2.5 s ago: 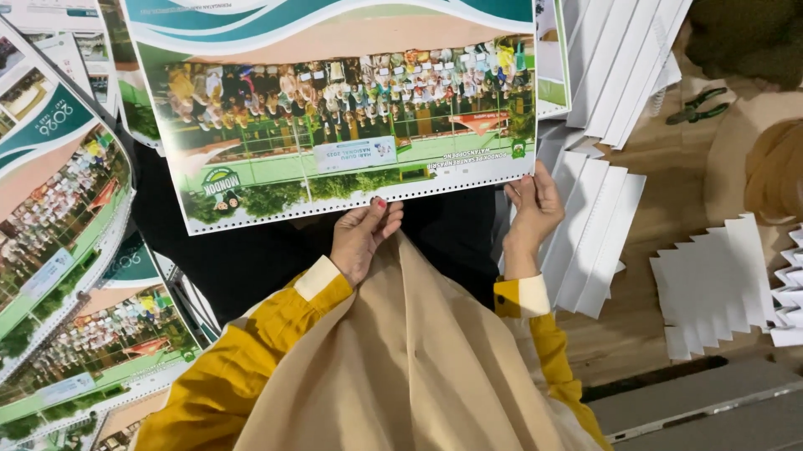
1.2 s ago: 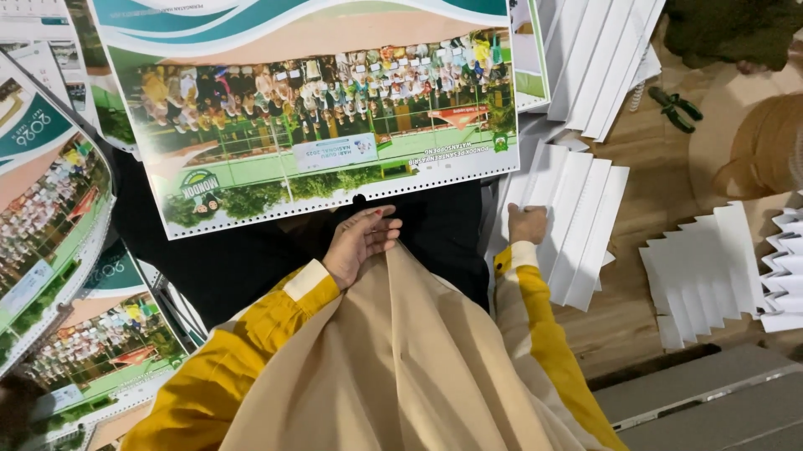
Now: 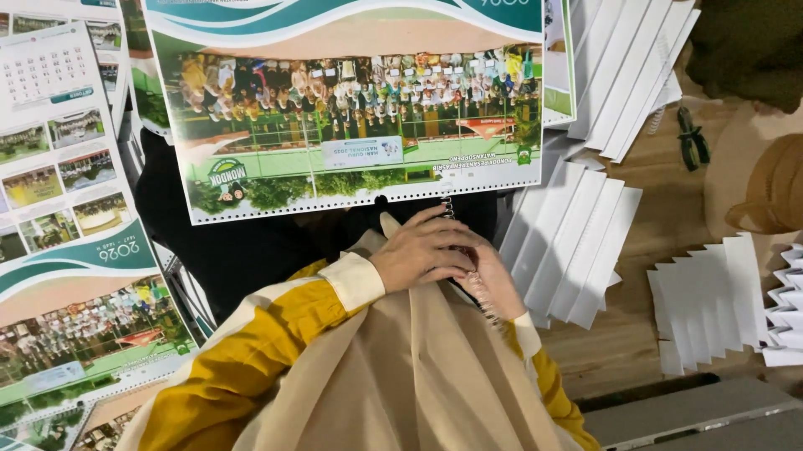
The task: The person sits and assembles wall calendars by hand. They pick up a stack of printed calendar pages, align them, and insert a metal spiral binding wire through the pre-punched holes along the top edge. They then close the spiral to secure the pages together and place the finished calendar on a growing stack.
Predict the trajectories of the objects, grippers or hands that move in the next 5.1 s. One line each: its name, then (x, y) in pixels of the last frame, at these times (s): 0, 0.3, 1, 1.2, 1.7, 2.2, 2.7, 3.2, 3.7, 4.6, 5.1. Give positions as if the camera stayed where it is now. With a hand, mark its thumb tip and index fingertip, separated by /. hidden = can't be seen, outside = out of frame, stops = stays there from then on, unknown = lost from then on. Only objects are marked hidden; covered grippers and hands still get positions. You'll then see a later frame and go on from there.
metal spiral binding wire: (477, 286) (469, 287) (445, 220) (473, 213) (460, 218) (473, 197) (466, 193) stops
left hand: (467, 275)/(472, 265) (467, 284)/(466, 274) (437, 256)/(436, 258) (420, 226)/(419, 215) (437, 219)/(436, 226) (428, 208)/(426, 207) (418, 195)/(418, 203) (420, 198)/(419, 204) (420, 195)/(413, 203) (419, 193)/(400, 206) (425, 192)/(404, 204)
right hand: (459, 249)/(455, 239) (456, 258)/(447, 251) (493, 213)/(480, 201) (506, 207)/(495, 193) (517, 204)/(503, 191) (525, 194)/(518, 193) (516, 184)/(507, 184) (517, 182)/(507, 184) (517, 179)/(507, 184) (497, 181)/(500, 187) (491, 183)/(492, 193)

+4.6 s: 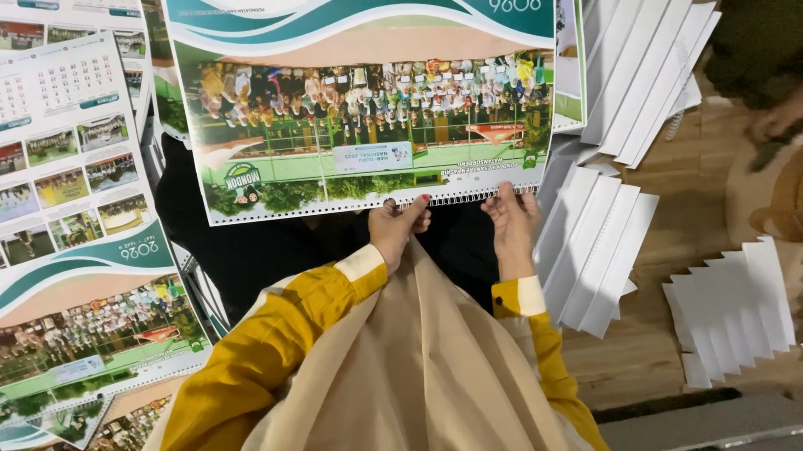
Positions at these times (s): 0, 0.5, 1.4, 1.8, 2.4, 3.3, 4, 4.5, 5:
wall calendar with colorful crowd photo: (368, 96) (366, 97) (362, 112) (350, 102) (350, 102) (350, 102) (350, 102) (350, 92) (354, 91)
metal spiral binding wire: hidden hidden hidden hidden (434, 241) (345, 230) (329, 228) (324, 208) (326, 205)
left hand: (426, 196)/(407, 209) (431, 196)/(411, 207) (384, 186)/(391, 197) (373, 224)/(380, 221) (394, 271)/(402, 231) (314, 231)/(323, 226) (309, 230)/(318, 221) (306, 204)/(315, 214) (308, 199)/(320, 211)
right hand: (504, 185)/(508, 191) (498, 187)/(500, 197) (559, 214)/(559, 214) (529, 251)/(541, 259) (475, 219)/(473, 213) (379, 222)/(369, 216) (368, 221)/(360, 207) (380, 197)/(376, 206) (379, 194)/(380, 209)

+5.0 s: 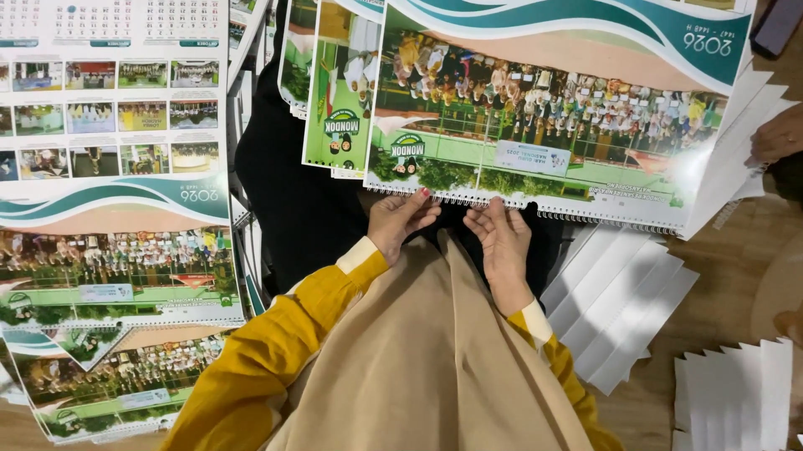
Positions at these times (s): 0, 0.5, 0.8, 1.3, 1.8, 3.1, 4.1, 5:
wall calendar with colorful crowd photo: (552, 98) (549, 98) (550, 98) (548, 99) (548, 98) (551, 95) (542, 94) (402, 21)
metal spiral binding wire: (609, 223) (609, 223) (609, 223) (609, 223) (609, 223) (609, 223) (592, 270) (362, 262)
metal spiral binding wire: (439, 198) (439, 197) (438, 197) (440, 197) (439, 197) (443, 197) (405, 229) (86, 64)
left hand: (427, 188)/(428, 202) (425, 187)/(428, 199) (424, 188)/(422, 195) (400, 182)/(404, 195) (403, 189)/(400, 194) (402, 191)/(395, 195) (448, 214)/(450, 221) (272, 155)/(265, 149)
right hand: (496, 199)/(491, 213) (497, 199)/(491, 212) (496, 198)/(492, 212) (494, 198)/(490, 213) (492, 197)/(487, 211) (498, 198)/(504, 212) (642, 253)/(642, 239) (465, 251)/(458, 230)

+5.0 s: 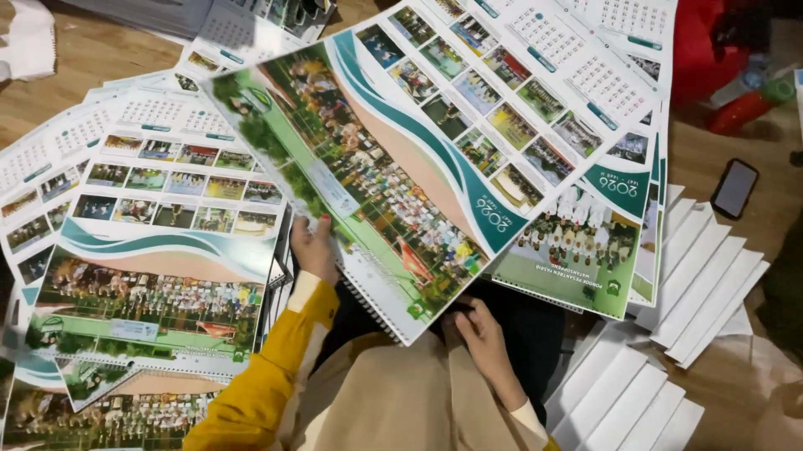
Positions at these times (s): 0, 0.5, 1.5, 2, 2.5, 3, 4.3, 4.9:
wall calendar with colorful crowd photo: (433, 144) (187, 187) (181, 224) stops
metal spiral binding wire: (373, 308) (159, 362) hidden hidden (226, 327) stops
metal spiral binding wire: (241, 138) (76, 322) hidden hidden hidden (154, 357) stops
green calendar pages with white-uniformed group photo: (583, 219) (583, 219) (516, 173) (507, 175) (507, 175) (507, 175) (509, 203) (508, 201)
left hand: (325, 215)/(320, 211) (108, 310)/(81, 322) (322, 132)/(250, 96) unknown
right hand: (458, 315)/(455, 298) (493, 293)/(486, 286) (547, 282)/(525, 298) (266, 397)/(262, 393) (417, 205)/(406, 204) (797, 185)/(769, 179) (525, 291)/(514, 284) (499, 287)/(497, 284)

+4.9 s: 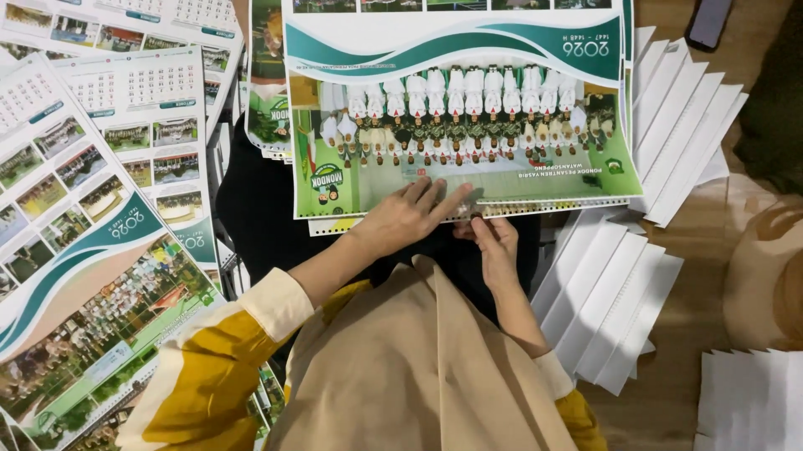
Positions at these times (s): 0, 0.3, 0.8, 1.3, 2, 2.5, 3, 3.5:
green calendar pages with white-uniformed group photo: (458, 106) (464, 114) (465, 114) (460, 109) (460, 75) (472, 39) (469, 32) (488, 18)
calendar page with blue-robed group photo: hidden hidden hidden hidden (439, 192) (430, 140) (429, 119) (422, 114)
left hand: (440, 200)/(466, 184) (451, 210)/(469, 206) (461, 217)/(471, 206) (451, 238)/(452, 246) (411, 206)/(417, 177) (421, 194)/(425, 190) (424, 160)/(419, 169) (427, 181)/(416, 187)
right hand: (470, 215)/(468, 212) (478, 212)/(471, 219) (486, 207)/(484, 224) (495, 209)/(475, 220) (502, 168)/(492, 187) (576, 101)/(536, 106) (572, 74)/(530, 79) (585, 57)/(537, 56)

